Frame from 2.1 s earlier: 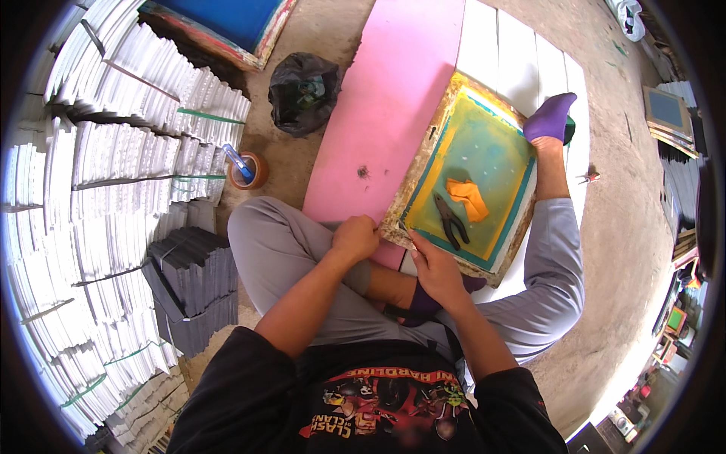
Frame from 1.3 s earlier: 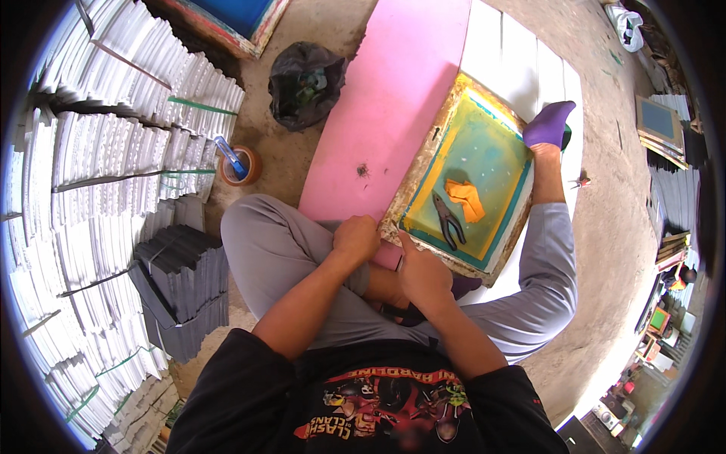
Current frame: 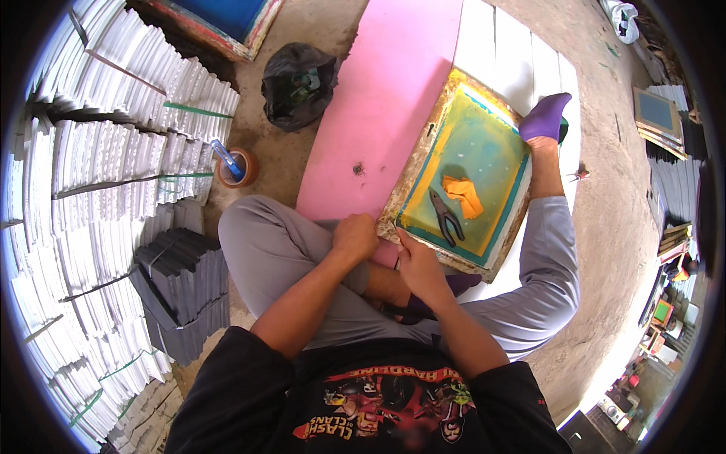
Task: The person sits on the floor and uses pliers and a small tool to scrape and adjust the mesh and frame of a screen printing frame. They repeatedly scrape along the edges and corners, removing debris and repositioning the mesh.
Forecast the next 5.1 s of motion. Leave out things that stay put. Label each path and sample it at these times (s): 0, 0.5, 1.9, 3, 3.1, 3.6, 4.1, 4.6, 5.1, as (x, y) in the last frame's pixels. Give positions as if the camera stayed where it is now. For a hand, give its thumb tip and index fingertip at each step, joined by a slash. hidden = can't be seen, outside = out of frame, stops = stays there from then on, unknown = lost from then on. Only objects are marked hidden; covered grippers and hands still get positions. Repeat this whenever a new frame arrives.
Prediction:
small screwdriver with red and black handle: (400, 238) (404, 247) (407, 237) (412, 225) (412, 224) (406, 218) (411, 231) (416, 227) (416, 218)
left hand: (375, 230)/(366, 233) (374, 230)/(364, 234) (376, 229)/(366, 232) (376, 222)/(370, 223) (379, 213)/(374, 214) (382, 213)/(378, 215) (381, 211)/(378, 213) stops
right hand: (400, 249)/(398, 227) (406, 241)/(399, 226) (407, 236)/(403, 222) (415, 233)/(411, 216) (415, 233)/(410, 216) (410, 234)/(407, 217) (413, 230)/(406, 217) (421, 221)/(409, 213) (418, 225)/(414, 208)

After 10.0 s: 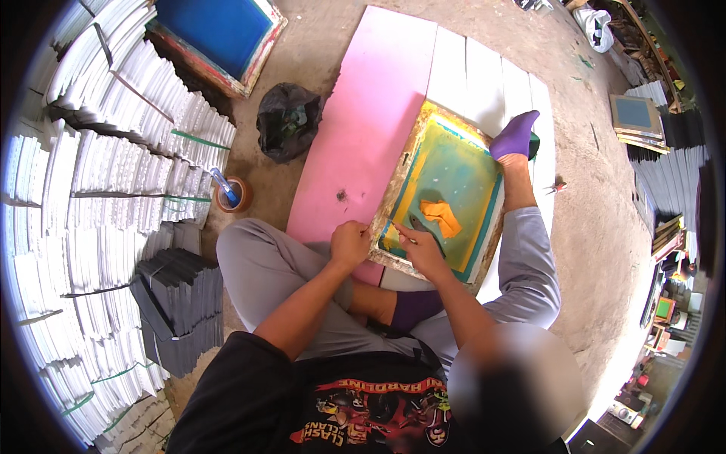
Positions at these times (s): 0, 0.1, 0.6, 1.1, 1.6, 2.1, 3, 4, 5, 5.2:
small screwdriver with red and black handle: (404, 236) (400, 235) (404, 233) (401, 229) (405, 224) (405, 224) (404, 224) (409, 234) (401, 221) (395, 218)

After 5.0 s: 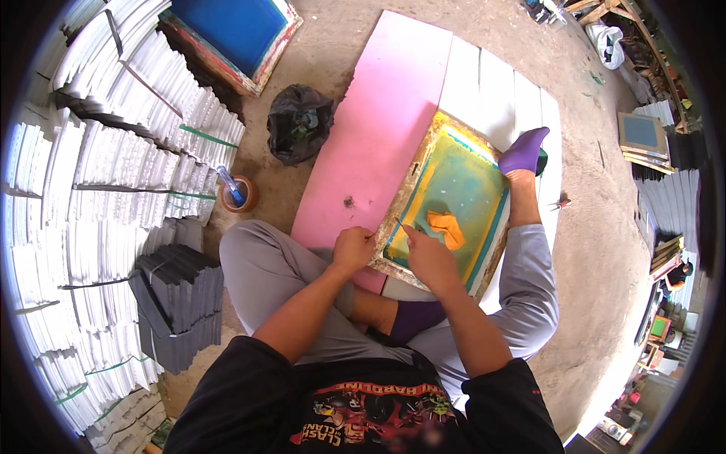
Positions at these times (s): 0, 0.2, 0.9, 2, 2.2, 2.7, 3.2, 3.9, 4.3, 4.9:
left hand: (375, 237)/(371, 238) (374, 237)/(371, 238) (372, 237)/(369, 236) (376, 234)/(375, 229) (375, 234)/(374, 229) (374, 235)/(375, 229) (374, 234)/(374, 229) (377, 232)/(378, 224) stops
right hand: (414, 243)/(409, 227) (407, 246)/(403, 227) (410, 238)/(407, 223) (417, 234)/(411, 223) (417, 234)/(411, 221) (414, 235)/(410, 219) (413, 231)/(409, 215) (418, 229)/(414, 218) (415, 231)/(412, 220) (412, 229)/(405, 221)

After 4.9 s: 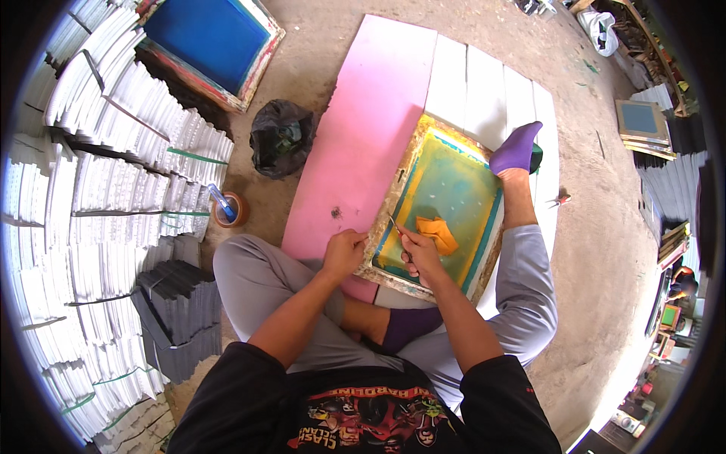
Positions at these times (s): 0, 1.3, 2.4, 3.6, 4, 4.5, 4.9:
small screwdriver with red and black handle: (402, 234) (401, 216) (409, 227) (410, 217) (408, 218) (412, 220) (412, 212)
right hand: (404, 236)/(398, 228) (408, 234)/(403, 219) (410, 221)/(400, 215) (412, 224)/(410, 209) (409, 218)/(405, 204) (413, 214)/(403, 209) (415, 219)/(412, 208)

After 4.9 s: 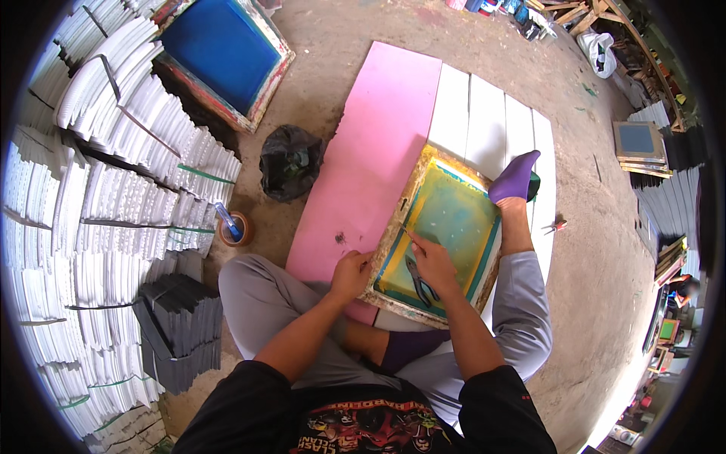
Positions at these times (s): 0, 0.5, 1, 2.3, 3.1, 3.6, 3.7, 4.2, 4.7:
right hand: (415, 245)/(412, 235) (417, 243)/(413, 232) (411, 242)/(410, 226) (418, 237)/(412, 229) (413, 238)/(411, 225) (413, 233)/(410, 221) (413, 232)/(407, 225) (416, 227)/(406, 223) (420, 231)/(417, 220)

